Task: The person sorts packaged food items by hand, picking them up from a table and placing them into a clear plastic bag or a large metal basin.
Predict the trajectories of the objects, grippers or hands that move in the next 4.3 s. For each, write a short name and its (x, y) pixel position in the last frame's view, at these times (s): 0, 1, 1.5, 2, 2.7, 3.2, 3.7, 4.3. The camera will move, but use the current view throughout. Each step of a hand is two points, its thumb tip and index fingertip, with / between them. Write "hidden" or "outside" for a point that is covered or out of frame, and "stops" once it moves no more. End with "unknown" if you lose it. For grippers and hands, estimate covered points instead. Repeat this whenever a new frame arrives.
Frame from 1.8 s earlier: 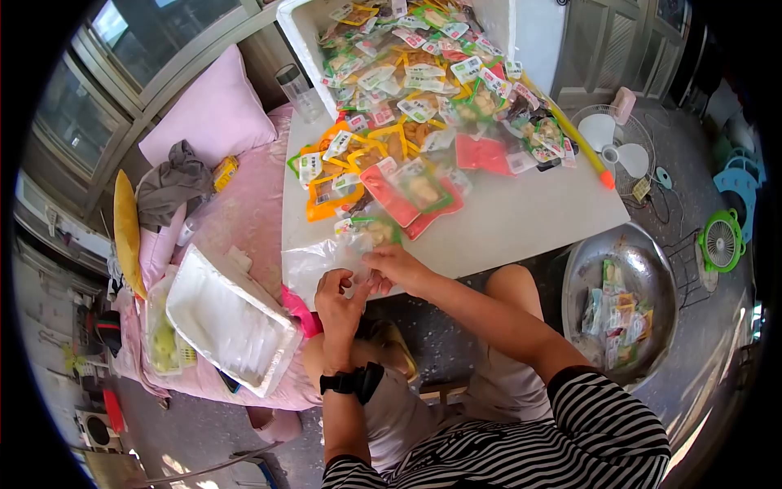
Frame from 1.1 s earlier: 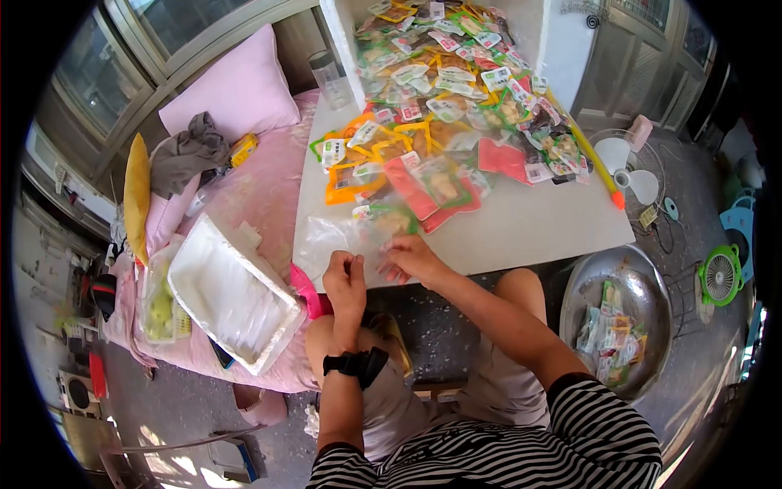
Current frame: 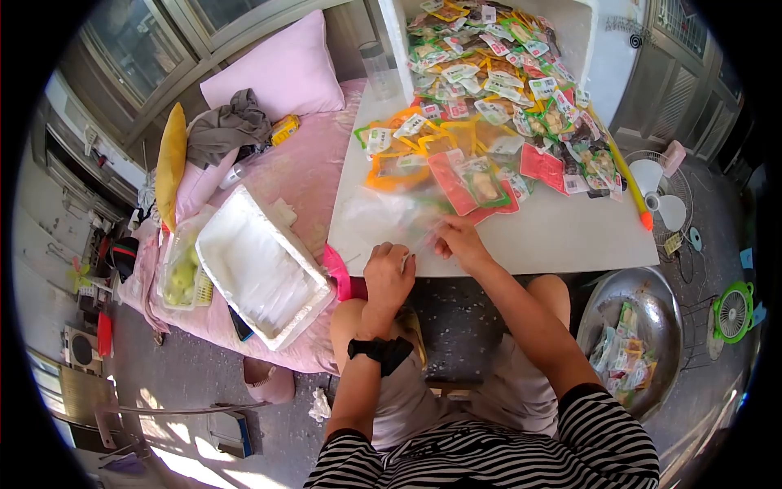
clear plastic bag: (393, 220) (370, 229) (372, 225) (375, 227) (373, 229) (378, 225) (367, 227) (357, 236)
green-edged snack packet: (481, 182) (483, 179) (500, 179) (518, 230) (525, 232) (447, 258) (422, 239) (384, 241)
left hand: (408, 255)/(405, 250) (399, 256)/(402, 248) (398, 253)/(399, 248) (398, 252)/(398, 248) (396, 250)/(396, 243) (403, 253)/(405, 243) (397, 251)/(399, 235) (405, 253)/(410, 238)
right hand: (435, 228)/(430, 231) (479, 205)/(489, 182) (514, 182)/(513, 175) (534, 217)/(532, 223) (539, 219)/(538, 221) (462, 235)/(457, 241) (437, 223)/(434, 226) (413, 248)/(409, 252)

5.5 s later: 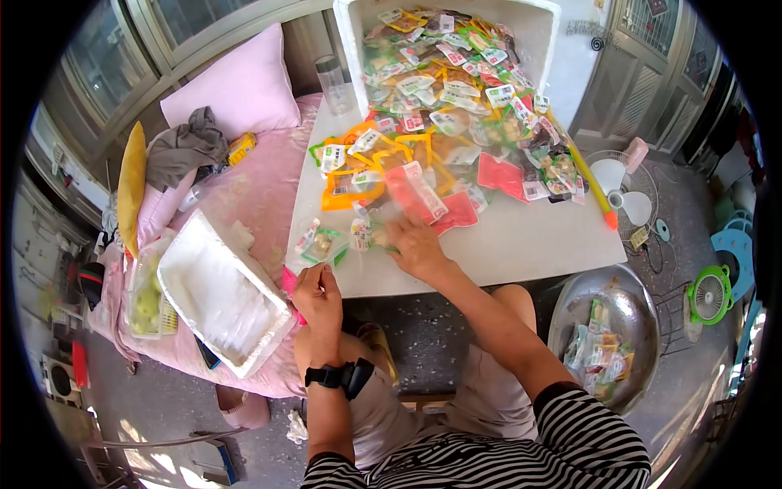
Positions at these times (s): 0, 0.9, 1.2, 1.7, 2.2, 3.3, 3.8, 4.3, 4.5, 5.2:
clear plastic bag: (316, 252) (319, 253) (320, 254) (321, 250) (320, 254) (332, 249) (336, 257) (341, 255) (336, 257) (341, 261)
green-edged snack packet: (320, 244) (323, 246) (322, 245) (321, 244) (317, 251) (325, 245) (332, 255) (337, 252) (332, 255) (333, 259)
green-edged snack packet: (379, 233) (391, 260) (391, 272) (381, 258) (352, 261) (356, 255) (342, 260) hidden hidden hidden
left hand: (328, 270)/(327, 265) (352, 270)/(350, 265) (353, 273)/(352, 268) (344, 268)/(342, 256) (344, 268)/(341, 255) (356, 268)/(355, 255) (366, 270)/(369, 257) (358, 274)/(356, 261) stops
right hand: (392, 250)/(395, 231) (395, 268)/(388, 258) (395, 267)/(391, 262) (397, 254)/(390, 256) (364, 271)/(354, 264) (373, 259)/(363, 256) (364, 274)/(360, 279) (380, 273)/(378, 281) (506, 185)/(498, 188) (571, 187)/(572, 180)

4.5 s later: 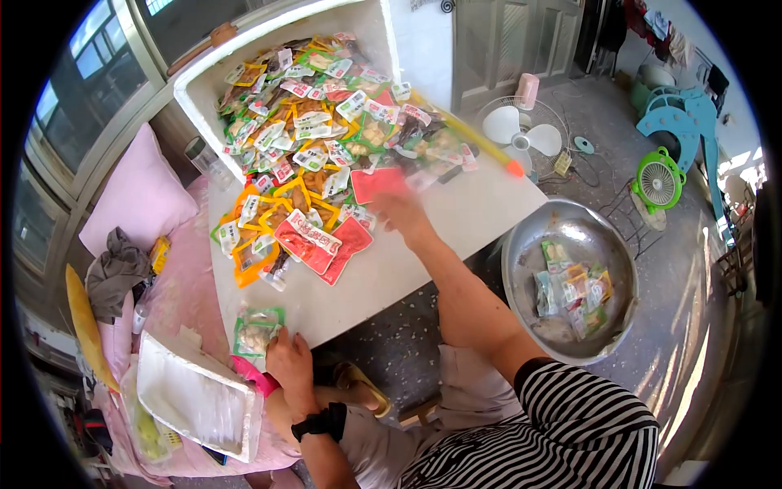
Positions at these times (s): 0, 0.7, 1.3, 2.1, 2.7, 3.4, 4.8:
green-edged snack packet: (440, 147) (438, 154) (400, 254) (314, 330) (306, 328) (271, 328) (259, 331)
red snack packet: (378, 183) (378, 183) (385, 203) (393, 209) stops
right hand: (377, 196)/(372, 201) (449, 163)/(448, 155) (411, 235)/(420, 228) (330, 310)/(333, 318) (319, 317)/(321, 320) (295, 332)/(289, 333) (293, 329)/(292, 335)

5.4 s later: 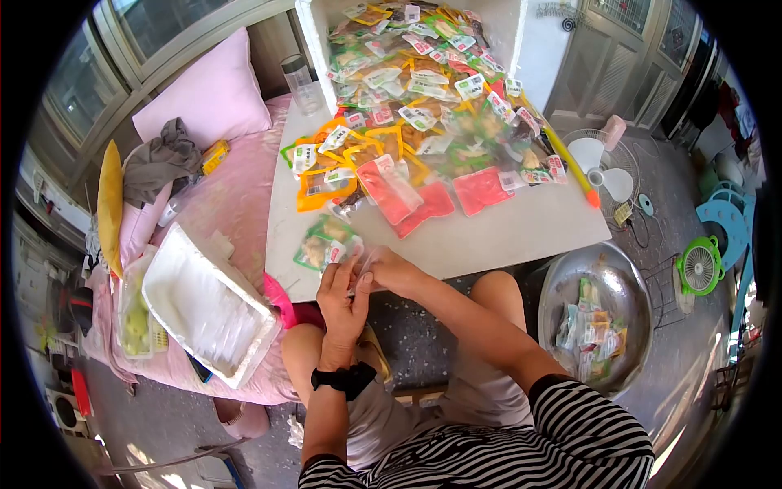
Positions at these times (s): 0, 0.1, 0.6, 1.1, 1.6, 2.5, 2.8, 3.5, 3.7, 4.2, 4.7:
clear plastic bag: (334, 248) (338, 250) (344, 247) (341, 247) (336, 245) (592, 281) (624, 310) (599, 287) stops
green-edged snack packet: (335, 236) (337, 235) (349, 231) (352, 230) hidden hidden hidden hidden hidden hidden hidden
teal plastic basin: hidden hidden hidden hidden hidden (461, 284) (461, 284) hidden hidden hidden (416, 312)
left hand: (366, 275)/(357, 259) (365, 277)/(349, 258) (386, 292)/(376, 258) (372, 285)/(375, 268) (350, 273)/(350, 268) (346, 267)/(345, 256) (353, 261)/(353, 256) (363, 251)/(356, 255) stops
right hand: (354, 269)/(348, 261) (375, 263)/(369, 257) (408, 222)/(410, 216) (399, 209)/(400, 216) (381, 257)/(374, 233) (633, 282)/(624, 290) (657, 297)/(652, 297) (472, 335)/(476, 326) (431, 295)/(433, 285) (466, 326)/(465, 321) (410, 305)/(415, 300)

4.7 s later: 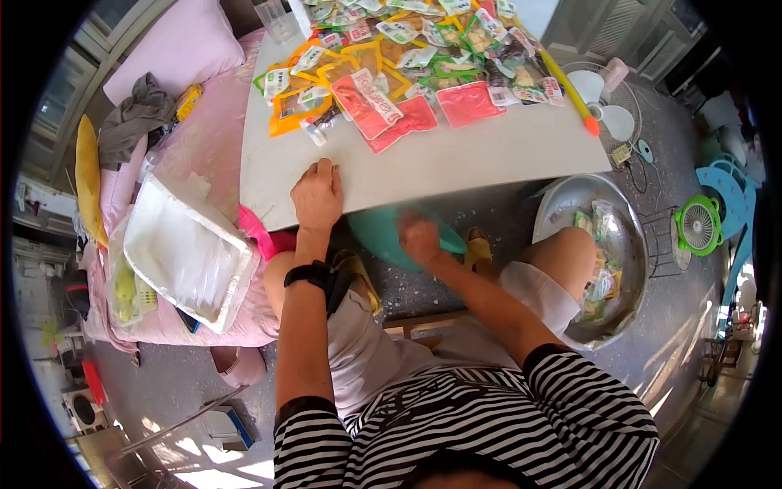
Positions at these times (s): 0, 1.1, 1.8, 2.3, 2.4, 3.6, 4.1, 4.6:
teal plastic basin: (401, 235) (402, 257) (405, 250) (404, 254) (404, 253) (396, 255) stops
left hand: (335, 169)/(329, 173) (336, 168)/(330, 172) (336, 169)/(330, 171) (336, 168)/(330, 170) (336, 168)/(329, 171) (177, 230)/(176, 225) (189, 248)/(188, 250) (173, 250)/(173, 254)
right hand: (395, 228)/(400, 223) (447, 260)/(450, 263) (429, 244)/(435, 237) (425, 265)/(430, 266) (423, 268)/(428, 270) (281, 225)/(289, 208) (302, 194)/(312, 179) (306, 197)/(315, 181)

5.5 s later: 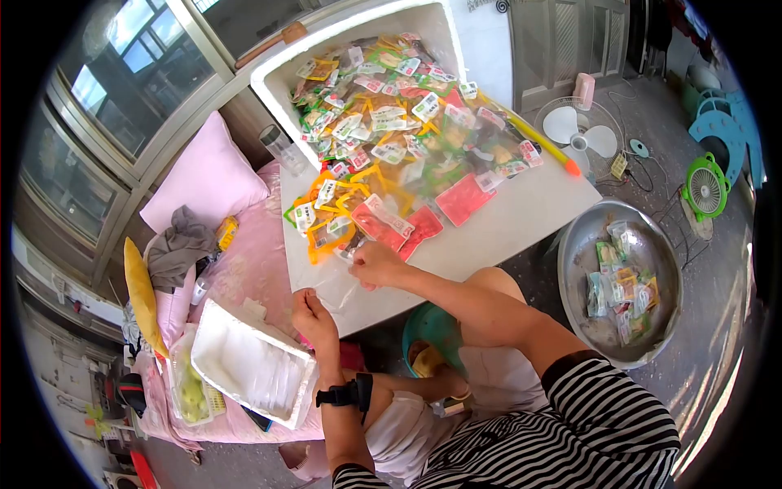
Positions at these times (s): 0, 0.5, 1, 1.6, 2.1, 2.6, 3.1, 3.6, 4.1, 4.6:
clear plastic bag: (328, 281) (355, 281) (342, 280) (340, 284) (336, 295) (338, 293) (344, 297) (345, 291) (340, 290) (338, 291)
red snack packet with white label: (382, 222) (382, 222) (382, 224) (382, 219) (421, 283) (409, 274) (373, 296) (347, 287) (337, 287) (337, 288)
red snack packet: (418, 230) (418, 230) (418, 230) (418, 230) (418, 230) (418, 230) (418, 230) (418, 230) (418, 230) (398, 244)
left hand: (311, 292)/(314, 293) (379, 303)/(372, 294) (372, 305)/(371, 304) (383, 302)/(376, 299) (374, 301)/(372, 309) (379, 309)/(377, 299) (383, 305)/(379, 291) (374, 306)/(371, 294) (371, 309)/(369, 297) (373, 309)/(371, 305)
right hand: (350, 275)/(361, 275) (389, 267)/(390, 267) (403, 242)/(411, 226) (394, 232)/(397, 217) (425, 277)/(422, 271) (413, 269)/(418, 267) (398, 286)/(399, 287) (388, 289)/(379, 290) (395, 282)/(388, 282) (413, 243)/(408, 239)

